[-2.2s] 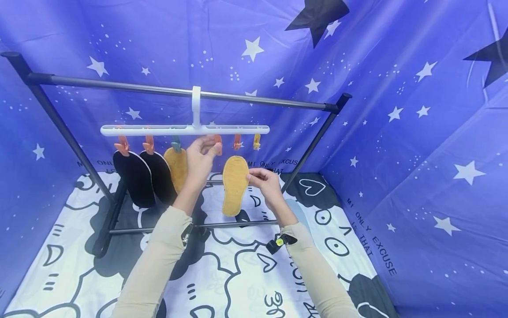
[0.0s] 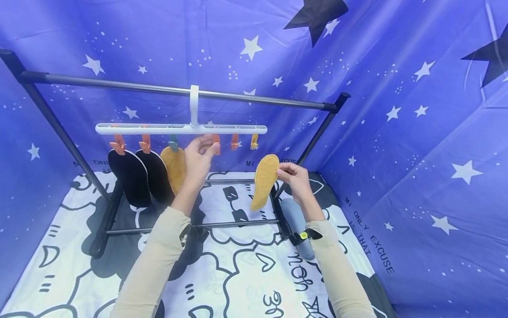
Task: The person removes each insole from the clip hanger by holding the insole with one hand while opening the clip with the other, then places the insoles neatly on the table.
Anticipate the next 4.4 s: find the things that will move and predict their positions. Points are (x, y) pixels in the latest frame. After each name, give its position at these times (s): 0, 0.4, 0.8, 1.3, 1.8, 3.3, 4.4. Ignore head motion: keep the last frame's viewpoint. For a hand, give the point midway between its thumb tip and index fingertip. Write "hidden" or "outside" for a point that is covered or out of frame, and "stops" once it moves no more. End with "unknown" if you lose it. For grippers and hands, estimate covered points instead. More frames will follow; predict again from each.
yellow insole: (265, 181) (271, 180) (275, 181) (277, 182) (279, 184) (293, 195) (302, 209)
right hand: (283, 169) (289, 168) (293, 169) (295, 170) (297, 171) (309, 179) (315, 190)

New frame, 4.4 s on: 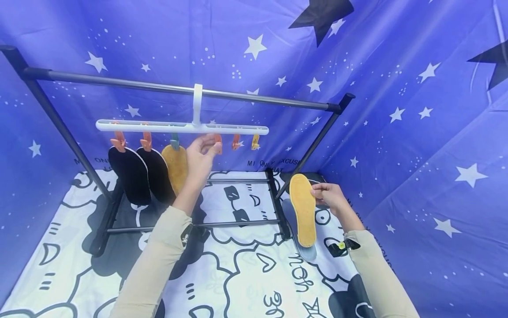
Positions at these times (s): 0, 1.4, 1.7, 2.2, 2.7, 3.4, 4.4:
yellow insole: (303, 209) (306, 225) (306, 226) (303, 226) (301, 227) stops
right hand: (317, 191) (316, 205) (314, 206) (312, 206) (311, 207) (308, 209) (309, 212)

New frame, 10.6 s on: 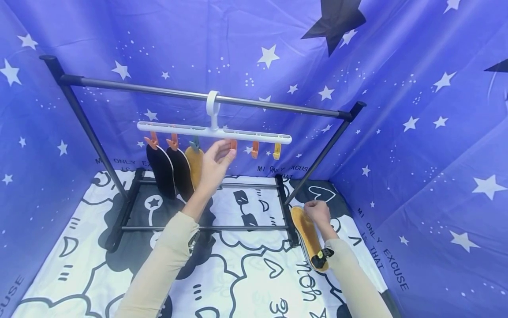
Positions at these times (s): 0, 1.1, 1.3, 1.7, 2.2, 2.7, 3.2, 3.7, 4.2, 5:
yellow insole: (195, 165) (195, 165) (195, 165) (195, 165) (195, 165) (195, 165) (195, 165) (195, 165) (195, 165) (203, 175)
left hand: (239, 146) (197, 141) (201, 142) stops
right hand: (313, 209) (264, 176) (255, 174) (246, 173) (237, 172) (230, 171) (227, 171) (224, 171) (223, 171) (220, 173)

